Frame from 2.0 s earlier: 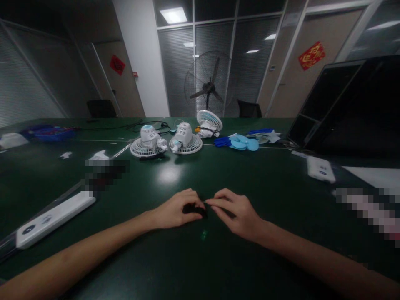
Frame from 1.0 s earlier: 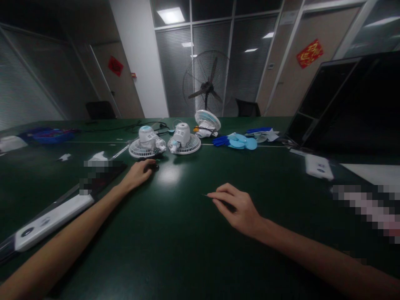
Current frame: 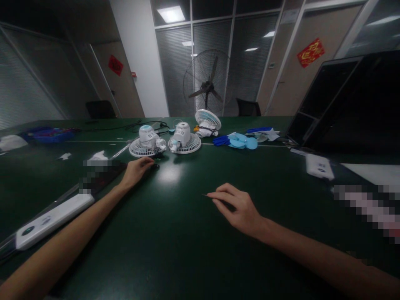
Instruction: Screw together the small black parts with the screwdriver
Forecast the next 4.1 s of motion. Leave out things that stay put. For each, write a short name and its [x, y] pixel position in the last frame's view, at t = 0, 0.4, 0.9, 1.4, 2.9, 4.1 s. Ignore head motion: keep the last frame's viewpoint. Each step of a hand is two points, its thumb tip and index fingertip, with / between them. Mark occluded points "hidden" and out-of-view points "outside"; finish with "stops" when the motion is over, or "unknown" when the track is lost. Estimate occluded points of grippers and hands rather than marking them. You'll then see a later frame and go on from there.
small screwdriver: [214, 198] [213, 198] [212, 199] [210, 209] [209, 205] [210, 204]
small black plastic part: hidden [154, 167] [171, 178] [195, 206] [150, 167] hidden
left hand: [155, 163]/[153, 163] [156, 165]/[155, 163] [174, 181]/[174, 179] [198, 213]/[199, 207] [149, 170]/[147, 167] [170, 179]/[171, 176]
right hand: [217, 202]/[207, 195] [216, 202]/[207, 195] [214, 203]/[206, 197] [212, 211]/[204, 207] [213, 209]/[204, 203] [213, 207]/[204, 202]

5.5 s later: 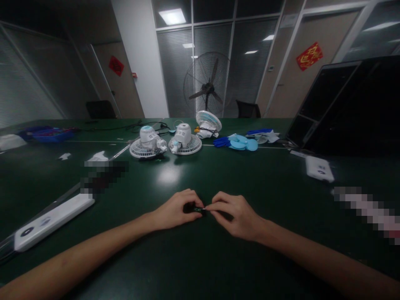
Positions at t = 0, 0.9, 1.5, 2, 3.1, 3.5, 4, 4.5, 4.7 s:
small screwdriver: [211, 211] [211, 209] [212, 210] [211, 210] [212, 209] [210, 211] [213, 202] [217, 195] [217, 196]
small black plastic part: [198, 209] [191, 209] [152, 167] hidden hidden hidden hidden hidden hidden
small black plastic part: hidden hidden hidden hidden [196, 206] [196, 207] [198, 210] [200, 211] [192, 193]
left hand: [201, 217]/[205, 210] [190, 212]/[196, 210] [152, 171]/[151, 165] [150, 167]/[147, 167] [198, 212]/[200, 206] [200, 215]/[202, 209] [201, 218]/[206, 197] [201, 219]/[207, 214] [189, 199]/[195, 194]
right hand: [214, 213]/[206, 210] [216, 211]/[207, 207] [215, 212]/[206, 209] [215, 212]/[206, 209] [214, 211]/[206, 208] [212, 214]/[204, 210] [215, 206]/[206, 201] [218, 198]/[211, 193] [218, 199]/[210, 194]

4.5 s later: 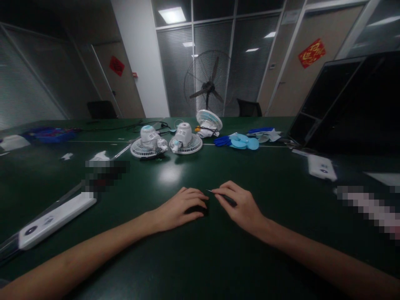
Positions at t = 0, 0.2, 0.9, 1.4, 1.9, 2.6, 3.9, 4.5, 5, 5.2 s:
small screwdriver: [217, 194] [218, 195] [217, 196] [217, 196] [216, 197] [216, 197] [216, 198] [215, 198] [213, 205] [213, 208]
small black plastic part: [201, 210] [193, 192] [154, 164] hidden hidden hidden hidden hidden hidden hidden
small black plastic part: hidden hidden hidden hidden hidden hidden [159, 168] [159, 168] [196, 202] [197, 204]
left hand: [202, 218]/[208, 213] [189, 198]/[196, 193] [150, 166]/[156, 163] [153, 164]/[151, 161] [152, 166]/[155, 163] [156, 168]/[158, 161] [156, 167]/[159, 164] [159, 168]/[161, 164] [195, 207]/[200, 202] [197, 210]/[202, 204]
right hand: [219, 197]/[212, 192] [219, 198]/[211, 193] [219, 200]/[211, 194] [218, 200]/[211, 194] [218, 201]/[210, 195] [218, 201]/[210, 195] [218, 201]/[210, 196] [217, 202]/[210, 196] [215, 209]/[207, 204] [215, 211]/[208, 207]

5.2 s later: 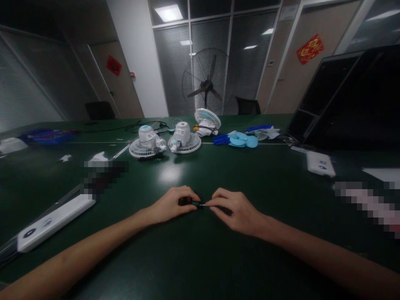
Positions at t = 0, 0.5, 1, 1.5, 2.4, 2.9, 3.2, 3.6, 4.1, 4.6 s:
small black plastic part: [196, 203] [199, 208] [183, 188] [152, 167] hidden hidden hidden hidden hidden hidden
small black plastic part: hidden hidden hidden hidden [153, 164] [185, 191] [195, 204] [197, 207] [198, 210] [156, 165]
left hand: [196, 209]/[201, 203] [200, 216]/[207, 197] [179, 189]/[183, 187] [151, 170]/[149, 165] [154, 164]/[153, 163] [183, 194]/[185, 190] [197, 211]/[200, 205] [199, 213]/[202, 207] [197, 216]/[202, 211] [158, 168]/[159, 165]

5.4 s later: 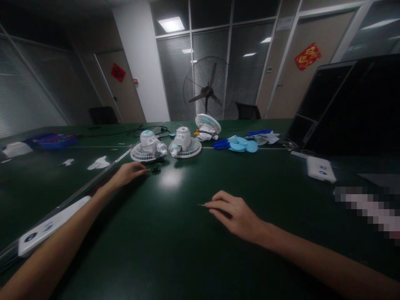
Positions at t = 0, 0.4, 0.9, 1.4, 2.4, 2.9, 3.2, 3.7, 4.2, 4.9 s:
small black plastic part: hidden hidden [155, 169] [169, 178] [197, 209] [200, 213] [180, 190] [155, 172] hidden hidden
left hand: [148, 172]/[147, 171] [156, 169]/[154, 168] [155, 168]/[153, 168] [169, 180]/[170, 178] [198, 214]/[201, 210] [199, 221]/[204, 215] [177, 190]/[180, 189] [152, 175]/[151, 173] [154, 169]/[153, 169] [176, 188]/[178, 185]

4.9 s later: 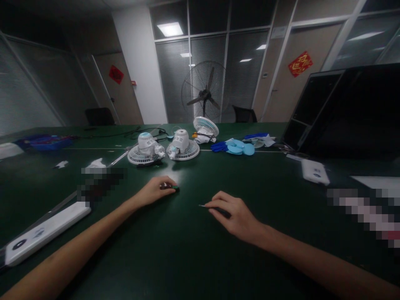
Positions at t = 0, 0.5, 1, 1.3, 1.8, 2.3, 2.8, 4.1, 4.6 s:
small screwdriver: [211, 208] [212, 214] [215, 208] [217, 202] [217, 203] [216, 204] [216, 203] [216, 205] [212, 212]
small black plastic part: [174, 188] [195, 211] [195, 210] [206, 235] [169, 181] [149, 173] hidden hidden hidden
small green circuit board: [176, 187] [198, 211] [215, 225] hidden hidden hidden hidden hidden hidden
small black plastic part: hidden hidden hidden hidden hidden hidden hidden [171, 186] [195, 211]
left hand: [174, 191]/[176, 188] [195, 216]/[198, 210] [195, 216]/[198, 211] [203, 241]/[211, 236] [168, 186]/[172, 181] [143, 175]/[151, 171] [147, 172]/[147, 169] [172, 188]/[173, 186] [197, 217]/[200, 212]
right hand: [213, 213]/[205, 208] [214, 217]/[206, 214] [216, 211]/[209, 208] [217, 203]/[211, 201] [217, 205]/[210, 202] [216, 206]/[210, 203] [216, 206]/[210, 203] [215, 208]/[208, 204] [214, 215]/[208, 214]

